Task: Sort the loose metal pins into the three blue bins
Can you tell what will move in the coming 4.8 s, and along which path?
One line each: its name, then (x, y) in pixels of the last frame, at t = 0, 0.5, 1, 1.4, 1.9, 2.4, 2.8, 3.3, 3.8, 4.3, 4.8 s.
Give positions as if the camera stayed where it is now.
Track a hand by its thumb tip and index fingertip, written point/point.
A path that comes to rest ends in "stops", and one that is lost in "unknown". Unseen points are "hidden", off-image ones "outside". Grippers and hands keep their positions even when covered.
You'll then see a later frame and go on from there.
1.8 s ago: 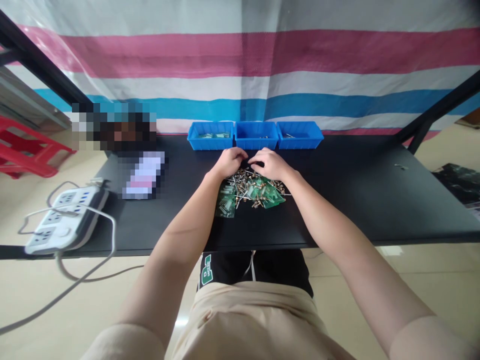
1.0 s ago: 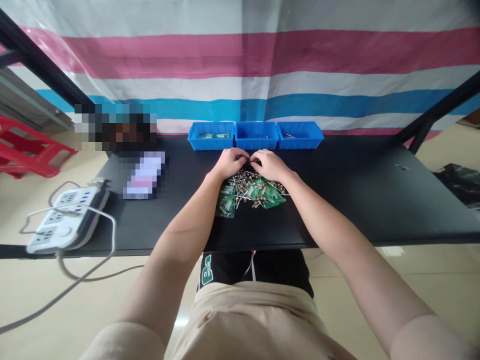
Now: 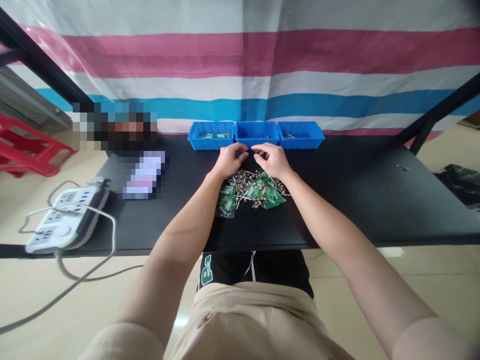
silver metal pin: hidden hidden hidden hidden hidden hidden hidden (249, 164) (266, 146) hidden hidden
right hand: (256, 154)/(249, 149) (263, 152)/(267, 135) (263, 152)/(265, 137) (259, 154)/(254, 148) (251, 174)/(247, 177) (250, 172)/(248, 175) (249, 174)/(246, 175) (249, 164)/(250, 165) (258, 145)/(260, 148) (266, 148)/(268, 129) (265, 151)/(267, 131)

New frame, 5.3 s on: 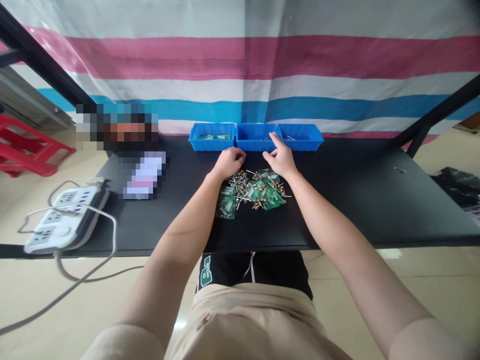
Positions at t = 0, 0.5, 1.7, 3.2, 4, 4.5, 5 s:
left hand: (242, 158)/(246, 158) (243, 158)/(246, 159) (252, 164)/(252, 161) (245, 157)/(246, 159) (245, 160)/(247, 161) (243, 159)/(247, 158) (249, 168)/(250, 166)
right hand: (265, 153)/(265, 132) (257, 168)/(254, 167) (252, 159)/(249, 160) (263, 156)/(265, 134) (261, 158)/(260, 137) (262, 158)/(257, 158) (254, 168)/(256, 171)

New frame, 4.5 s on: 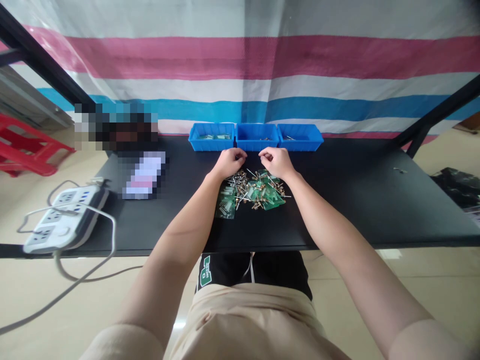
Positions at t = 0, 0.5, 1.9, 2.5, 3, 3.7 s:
silver metal pin: hidden (253, 167) (251, 159) (279, 133) (290, 142) (290, 138)
left hand: (243, 159)/(247, 158) (249, 168)/(250, 166) (249, 152)/(244, 162) (249, 148)/(250, 154) (250, 151)/(250, 157) (251, 151)/(249, 159)
right hand: (262, 158)/(257, 158) (254, 168)/(256, 171) (257, 161)/(256, 164) (279, 141)/(277, 144) (288, 140)/(285, 148) (250, 171)/(255, 172)

